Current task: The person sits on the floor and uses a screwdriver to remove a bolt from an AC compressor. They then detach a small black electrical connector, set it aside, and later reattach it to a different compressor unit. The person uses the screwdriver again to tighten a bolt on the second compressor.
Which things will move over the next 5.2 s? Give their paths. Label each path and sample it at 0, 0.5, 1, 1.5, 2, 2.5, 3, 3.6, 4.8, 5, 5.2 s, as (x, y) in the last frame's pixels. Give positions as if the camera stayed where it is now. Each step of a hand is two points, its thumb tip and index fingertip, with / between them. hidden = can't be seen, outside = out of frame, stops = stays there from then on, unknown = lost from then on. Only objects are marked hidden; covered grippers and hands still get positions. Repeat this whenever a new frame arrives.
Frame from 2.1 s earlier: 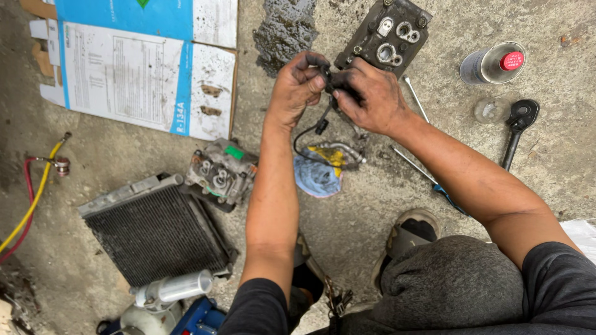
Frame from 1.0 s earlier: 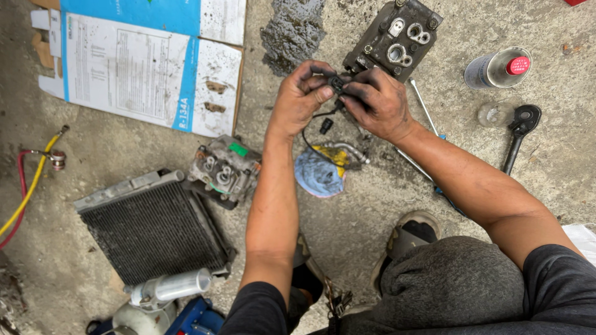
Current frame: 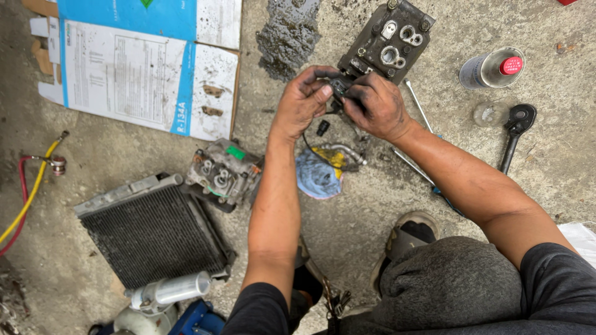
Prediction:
black electrical connector with cable: (338, 86) (341, 86) (336, 86) (342, 82) (340, 83) (342, 85) (346, 86) (305, 75) (300, 82) (304, 85) (306, 89)
left hand: (331, 89)/(334, 74) (333, 89)/(340, 72) (332, 95)/(336, 72) (341, 90)/(343, 69) (337, 90)/(339, 67) (341, 88)/(342, 66) (341, 87)/(346, 71) (300, 76)/(302, 68) (294, 88)/(300, 72) (299, 90)/(303, 73) (303, 97)/(306, 77)
right hand: (344, 99)/(351, 91) (346, 96)/(359, 81) (342, 99)/(353, 91) (352, 92)/(362, 86) (345, 96)/(356, 87) (353, 95)/(361, 92) (360, 96)/(362, 95) (392, 59)/(376, 53) (335, 98)/(340, 86) (348, 103)/(350, 92) (339, 108)/(341, 88)

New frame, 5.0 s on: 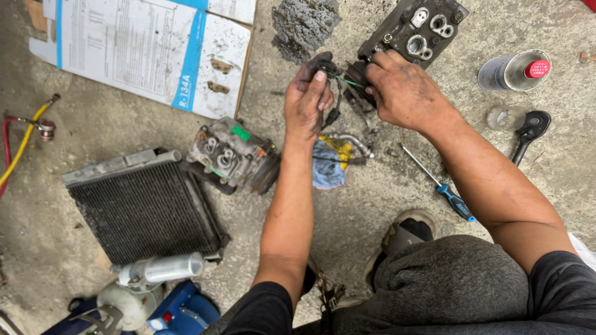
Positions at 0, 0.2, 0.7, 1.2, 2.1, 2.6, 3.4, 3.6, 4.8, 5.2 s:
black electrical connector with cable: (328, 69) (331, 72) (341, 80) (338, 79) (349, 77) (349, 77) (355, 82) (357, 84) (363, 82) (365, 84)
left hand: (323, 74)/(328, 55) (327, 81)/(332, 60) (337, 88)/(344, 66) (335, 85)/(338, 64) (344, 81)/(346, 59) (343, 81)/(346, 60) (351, 80)/(353, 79) (356, 74)/(355, 84) (355, 74)/(357, 71) (364, 87)/(364, 76)
right hand: (371, 92)/(375, 81) (363, 96)/(368, 75) (350, 100)/(355, 85) (348, 95)/(358, 87) (356, 95)/(369, 88) (356, 94)/(367, 85) (360, 97)/(367, 86) (364, 97)/(373, 88) (376, 87)/(377, 77) (379, 85)/(378, 87)

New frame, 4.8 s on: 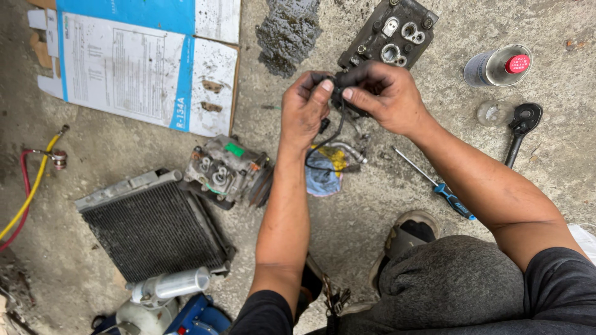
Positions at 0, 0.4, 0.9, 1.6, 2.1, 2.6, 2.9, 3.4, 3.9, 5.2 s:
black electrical connector with cable: (336, 90) (339, 92) (331, 88) (332, 87) (336, 90) (328, 101) (329, 102) (323, 112) (334, 107) (287, 172)
left hand: (328, 83)/(331, 79) (337, 95)/(337, 84) (333, 97)/(329, 83) (339, 97)/(333, 77) (339, 98)/(333, 79) (332, 110)/(325, 90) (333, 109)/(326, 91) (328, 117)/(328, 101) (333, 102)/(338, 99) (282, 147)/(298, 133)
right hand: (347, 95)/(349, 85) (353, 92)/(352, 93) (355, 94)/(360, 88) (350, 92)/(354, 86) (352, 99)/(359, 90) (343, 114)/(349, 104) (338, 117)/(343, 102) (331, 123)/(339, 114) (336, 119)/(349, 118) (295, 202)/(286, 188)

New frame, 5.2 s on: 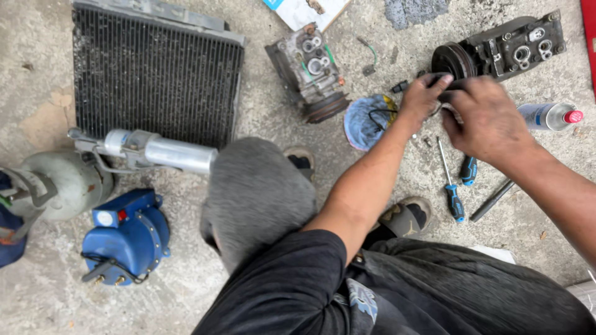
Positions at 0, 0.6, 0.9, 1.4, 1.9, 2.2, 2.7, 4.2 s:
black electrical connector with cable: (443, 88) (403, 80) (403, 71) (417, 69) (415, 59) (431, 59) (437, 71) (441, 88)
shorter blue-black screwdriver: (450, 183) (450, 183) (450, 183) (450, 183) (450, 183) (450, 183) (439, 182) (479, 160)
left hand: (459, 64)/(462, 66) (429, 55)/(433, 67) (423, 45)/(429, 57) (434, 51)/(438, 63) (424, 46)/(437, 48) (438, 52)/(447, 54) (437, 68)/(451, 67) (443, 85)/(458, 79)
right hand: (446, 113)/(446, 98) (291, 72)/(288, 51) (288, 70)/(284, 44) (291, 75)/(287, 42) (286, 72)/(284, 44) (442, 83)/(450, 77) (419, 175)/(438, 176) (473, 182)/(486, 159)

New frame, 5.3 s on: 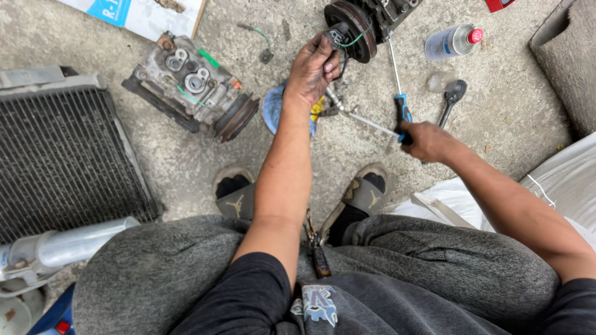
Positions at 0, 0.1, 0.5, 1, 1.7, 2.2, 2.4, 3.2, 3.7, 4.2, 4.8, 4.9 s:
black electrical connector with cable: (336, 35) (339, 35) (342, 36) (335, 32) (333, 30) (333, 25) (332, 23) (331, 16) (325, 12) (331, 9) (326, 6) (326, 5)
shorter blue-black screwdriver: (393, 134) (385, 141) (359, 80) stops
long blue-black flathead screwdriver: (399, 90) (399, 90) (400, 89) (409, 100) (387, 94) (388, 95) (386, 99) (380, 90) (373, 90) (374, 90) (375, 84) (374, 83)
left hand: (331, 26)/(346, 21) (331, 25)/(346, 22) (336, 28)/(350, 25) (321, 18)/(339, 26) (317, 16)/(341, 21) (323, 21)/(340, 11) (323, 21)/(342, 8) outside/(340, 9) (305, 1)/(337, 15) outside/(339, 9) outside/(336, 6) outside/(336, 6)
right hand: (404, 146)/(401, 135) (393, 143)/(396, 134) (392, 115)/(412, 102) (411, 127)/(422, 118) (398, 119)/(400, 86) (399, 118)/(399, 83) (395, 120)/(396, 87) (387, 107)/(389, 78) (379, 101)/(384, 72) (380, 100)/(386, 66) (378, 99)/(383, 70) (376, 97)/(381, 66)

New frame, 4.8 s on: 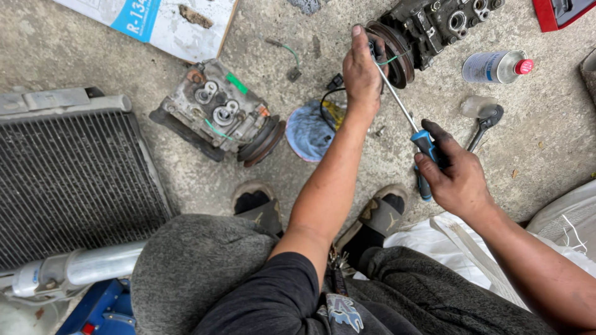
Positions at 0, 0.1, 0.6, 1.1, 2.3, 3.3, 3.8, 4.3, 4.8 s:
left hand: (356, 33)/(382, 47) (355, 34)/(383, 48) (359, 31)/(380, 39) (361, 35)/(380, 47) (354, 36)/(382, 47) (354, 37)/(380, 50) (361, 35)/(389, 54) (364, 36)/(391, 51) (365, 33)/(394, 55)

